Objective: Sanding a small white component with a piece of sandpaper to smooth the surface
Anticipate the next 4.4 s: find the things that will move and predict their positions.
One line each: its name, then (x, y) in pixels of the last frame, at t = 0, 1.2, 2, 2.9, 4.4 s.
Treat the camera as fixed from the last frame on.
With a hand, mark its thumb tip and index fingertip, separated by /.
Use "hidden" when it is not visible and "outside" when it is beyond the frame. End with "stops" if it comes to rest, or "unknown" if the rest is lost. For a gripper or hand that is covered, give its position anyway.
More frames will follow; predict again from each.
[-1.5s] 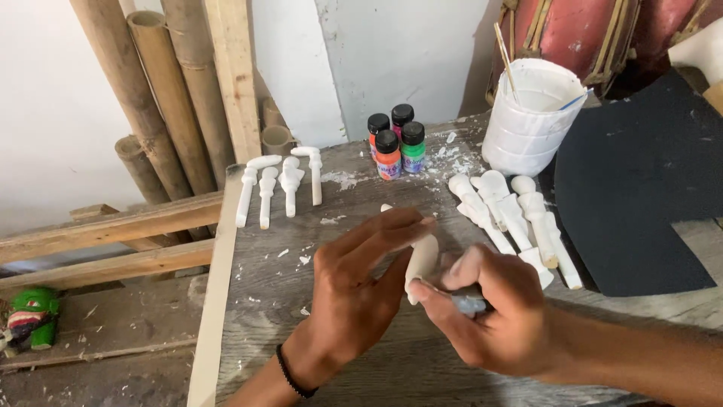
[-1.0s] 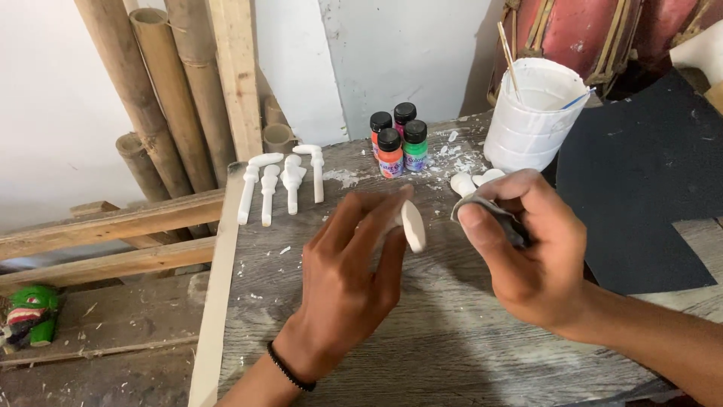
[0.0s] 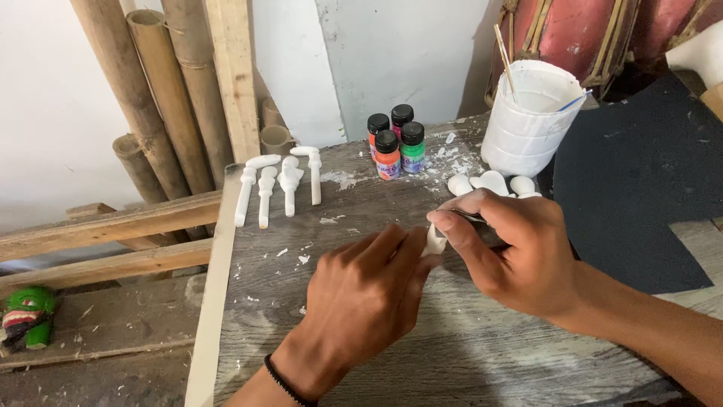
white carved puppet arm piece: (433, 241) (392, 220) (399, 224) (404, 225) (388, 210)
small folded gray sandpaper: (471, 219) (457, 237) (441, 246) stops
left hand: (431, 260)/(424, 241) (380, 216)/(402, 204) (393, 216)/(399, 208) (393, 212)/(401, 209) (375, 207)/(385, 201)
right hand: (441, 221)/(450, 220) (415, 241)/(402, 219) (414, 255)/(431, 247) (422, 252)/(436, 263) (407, 262)/(406, 234)

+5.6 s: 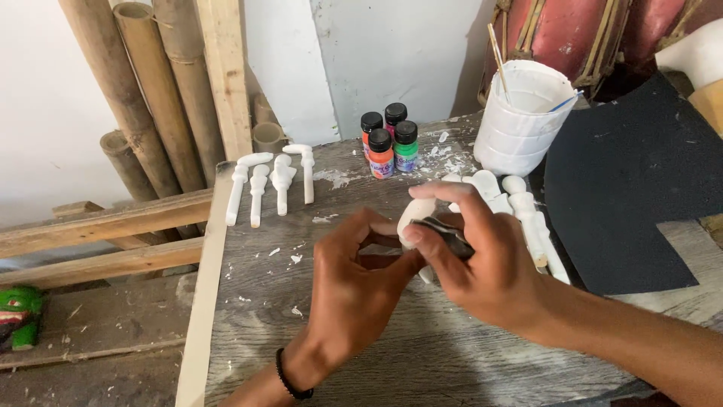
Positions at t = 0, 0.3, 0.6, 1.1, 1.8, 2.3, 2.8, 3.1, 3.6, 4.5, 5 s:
white carved puppet arm piece: (413, 222) (411, 221) (412, 219) (415, 223) (422, 220) (412, 236) (424, 240) (396, 236) (395, 233) (441, 278) (448, 282)
small folded gray sandpaper: (446, 235) (451, 227) (456, 219) (472, 214) (452, 246) (490, 190) (479, 196) (470, 209) (458, 218) (471, 219) (468, 216)
left hand: (423, 247)/(399, 249) (426, 249)/(399, 249) (433, 250)/(402, 245) (419, 244)/(402, 246) (411, 236)/(405, 246) (411, 230)/(407, 187) (400, 227)/(412, 197) (413, 242)/(406, 209) (410, 235)/(406, 216) (423, 266)/(442, 241) (434, 272)/(447, 245)
right hand: (412, 235)/(418, 191) (424, 227)/(417, 177) (429, 218)/(426, 170) (436, 209)/(437, 154) (415, 244)/(417, 188) (462, 180)/(447, 153) (444, 187)/(446, 191) (430, 196)/(429, 202) (426, 214)/(449, 218) (433, 205)/(456, 206) (427, 207)/(451, 206)

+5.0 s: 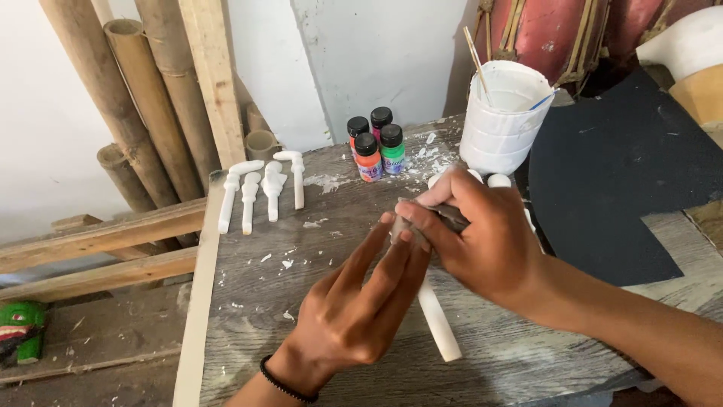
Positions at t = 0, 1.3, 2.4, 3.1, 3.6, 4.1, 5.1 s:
white carved puppet arm piece: (423, 283) (371, 196) (365, 196) (337, 190) (347, 192) (373, 172) (364, 165)
small folded gray sandpaper: (444, 217) (423, 235) (445, 195) (408, 293) (390, 246) (406, 191) (389, 303)
left hand: (409, 273)/(422, 247) (378, 223)/(383, 195) (377, 219)/(385, 196) (356, 212)/(361, 183) (370, 217)/(378, 199) (386, 196)/(401, 186) (375, 192)/(393, 189)
right hand: (404, 210)/(428, 208) (391, 235)/(404, 238) (418, 188)/(427, 187) (435, 282)/(425, 282) (395, 253)/(393, 245) (408, 200)/(399, 188) (406, 312)/(398, 301)

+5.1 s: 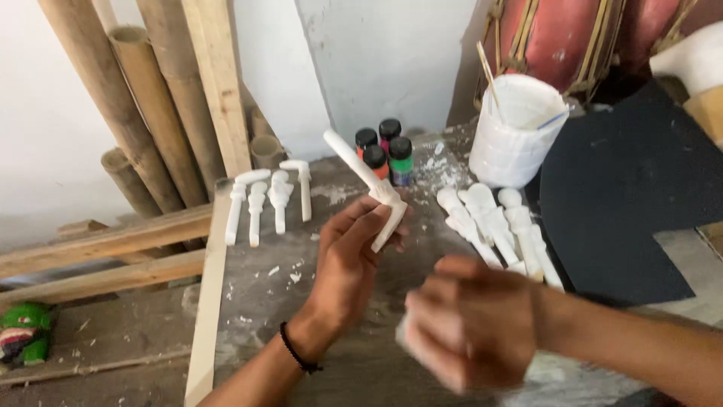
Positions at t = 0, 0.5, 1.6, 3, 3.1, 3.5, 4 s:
white carved puppet arm piece: (377, 187) (387, 199) (389, 210) (373, 219) (374, 224) (388, 222) (407, 258)
small folded gray sandpaper: (404, 331) (455, 214) (447, 243) (458, 233) (461, 232) (475, 209) (466, 231)
left hand: (388, 215)/(406, 211) (402, 225)/(418, 217) (401, 230)/(412, 220) (406, 234)/(390, 221) (410, 238)/(396, 225) (411, 245)/(406, 220) (421, 260)/(414, 242)
right hand: (421, 341)/(414, 329) (427, 224)/(451, 226) (420, 236)/(446, 244) (430, 229)/(431, 203) (432, 227)/(430, 204) (451, 205)/(446, 191) (442, 229)/(463, 229)

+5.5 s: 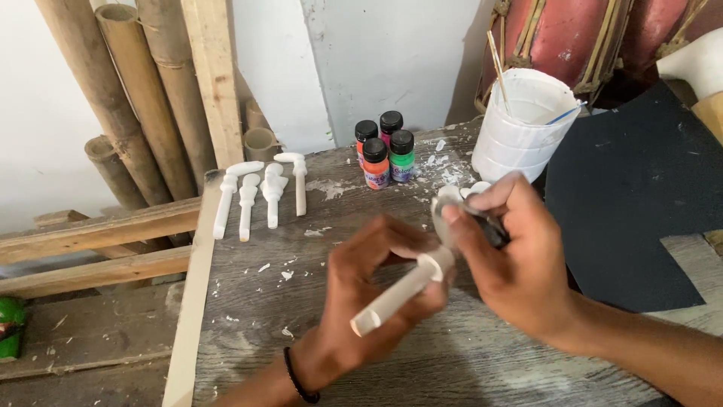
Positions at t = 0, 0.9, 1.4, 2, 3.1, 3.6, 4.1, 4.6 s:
white carved puppet arm piece: (425, 269) (415, 261) (385, 233) (398, 192) (435, 195) (446, 202) stops
small folded gray sandpaper: (480, 222) (476, 227) (475, 194) (465, 215) (474, 244) (481, 244) (471, 254) (469, 251)
left hand: (445, 270)/(430, 253) (441, 270)/(426, 251) (410, 250)/(411, 228) (404, 226)/(398, 192) (425, 251)/(412, 215) (434, 262)/(419, 238) (428, 260)/(421, 239) (421, 258)/(422, 238)
right hand: (451, 219)/(472, 219) (448, 221)/(470, 230) (464, 196)/(436, 197) (432, 217)/(440, 228) (436, 239)/(471, 240) (443, 235)/(473, 248) (439, 242)/(470, 250) (436, 238)/(464, 247)

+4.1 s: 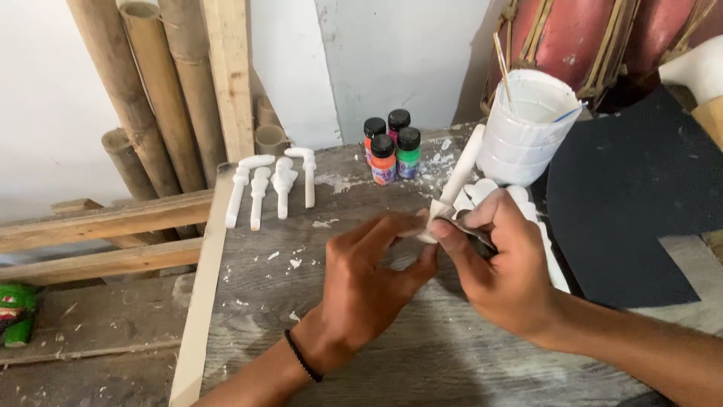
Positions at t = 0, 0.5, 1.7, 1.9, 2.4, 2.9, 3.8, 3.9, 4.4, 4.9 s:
small folded gray sandpaper: (473, 239) (472, 236) (490, 216) (483, 231) (479, 238) (476, 229) (485, 224) stops
right hand: (443, 227)/(473, 235) (440, 223)/(467, 233) (448, 215)/(474, 221) (445, 225)/(473, 230) (443, 227)/(478, 234) (447, 215)/(477, 226) (446, 221)/(471, 230) (451, 212)/(482, 222) (444, 216)/(475, 225) (444, 222)/(470, 228)

